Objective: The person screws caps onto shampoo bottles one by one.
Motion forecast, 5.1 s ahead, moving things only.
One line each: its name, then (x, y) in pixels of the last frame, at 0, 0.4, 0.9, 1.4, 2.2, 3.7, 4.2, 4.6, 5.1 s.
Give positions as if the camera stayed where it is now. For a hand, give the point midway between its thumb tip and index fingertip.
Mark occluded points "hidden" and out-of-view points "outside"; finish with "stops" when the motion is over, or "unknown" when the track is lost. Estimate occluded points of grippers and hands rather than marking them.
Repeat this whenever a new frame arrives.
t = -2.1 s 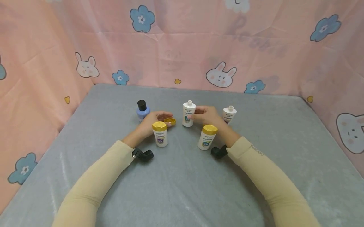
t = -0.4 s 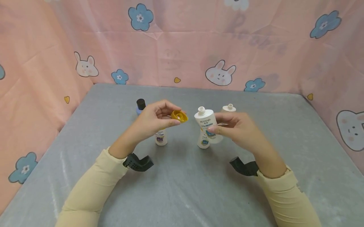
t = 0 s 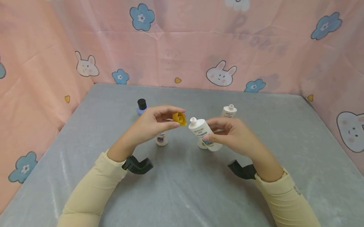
white shampoo bottle with teal label: (205, 135) (204, 138) (203, 141) stops
gold oval bottle cap: (180, 119) (181, 122) (183, 124) (186, 129) stops
left hand: (187, 118) (187, 122) (188, 125) (191, 128) (191, 130) (189, 124) (192, 129) (193, 129) (191, 125)
right hand: (206, 133) (204, 136) (203, 139) stops

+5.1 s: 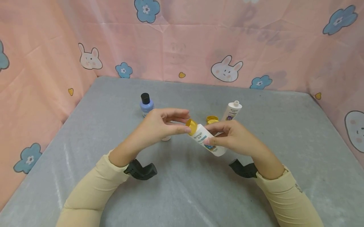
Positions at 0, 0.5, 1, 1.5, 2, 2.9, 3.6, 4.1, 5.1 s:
left hand: (195, 122) (198, 126) (198, 127) (197, 124) (198, 127) (198, 129) (197, 123) stops

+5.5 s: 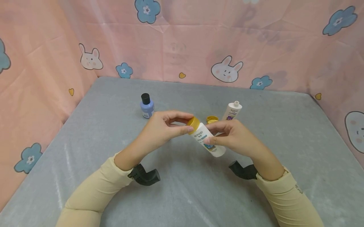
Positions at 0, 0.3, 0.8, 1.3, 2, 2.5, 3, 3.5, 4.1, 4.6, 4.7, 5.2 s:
white shampoo bottle with teal label: (208, 140) (208, 140) (208, 141) (208, 141) (208, 142) (208, 143) (208, 145) (209, 148) (209, 146) (208, 137) (208, 137) (206, 139)

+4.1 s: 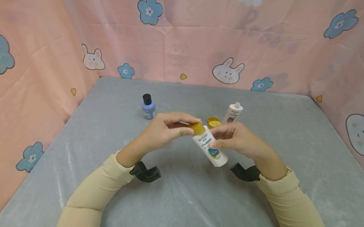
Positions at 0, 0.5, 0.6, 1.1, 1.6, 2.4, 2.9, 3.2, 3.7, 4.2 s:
white shampoo bottle with teal label: (210, 147) (210, 138) (210, 138) (207, 140) (207, 141) (209, 146) (210, 138) stops
gold oval bottle cap: (197, 129) (195, 121) (195, 121) (193, 122) (193, 123) (195, 127) (196, 120) stops

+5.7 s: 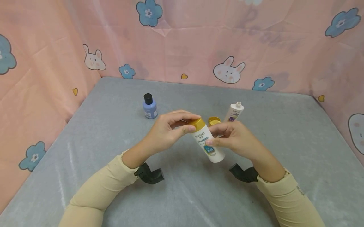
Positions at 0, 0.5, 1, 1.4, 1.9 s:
white shampoo bottle with teal label: (208, 144) (209, 145) (211, 138) (202, 124) (197, 107)
gold oval bottle cap: (197, 124) (198, 125) (200, 118) (195, 105) (193, 88)
left hand: (202, 125) (202, 125) (203, 122) (199, 108) (198, 92)
right hand: (209, 139) (210, 139) (211, 131) (204, 118) (202, 100)

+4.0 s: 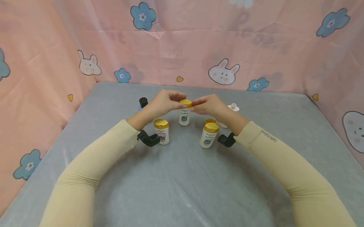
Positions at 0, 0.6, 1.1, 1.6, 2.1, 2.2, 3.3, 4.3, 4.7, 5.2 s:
gold oval bottle cap: (210, 121) (210, 121) (210, 121) (210, 121) (210, 121) (210, 121) (211, 121) (211, 121) (209, 115) (211, 103)
left hand: (192, 102) (203, 100) (215, 106) (218, 111) (215, 117) (214, 118) (215, 122) (215, 120) (219, 114) (219, 103)
right hand: (196, 106) (220, 91) (240, 93) (246, 104) (235, 111) (234, 112) (233, 114) (234, 114) (235, 112) (236, 108)

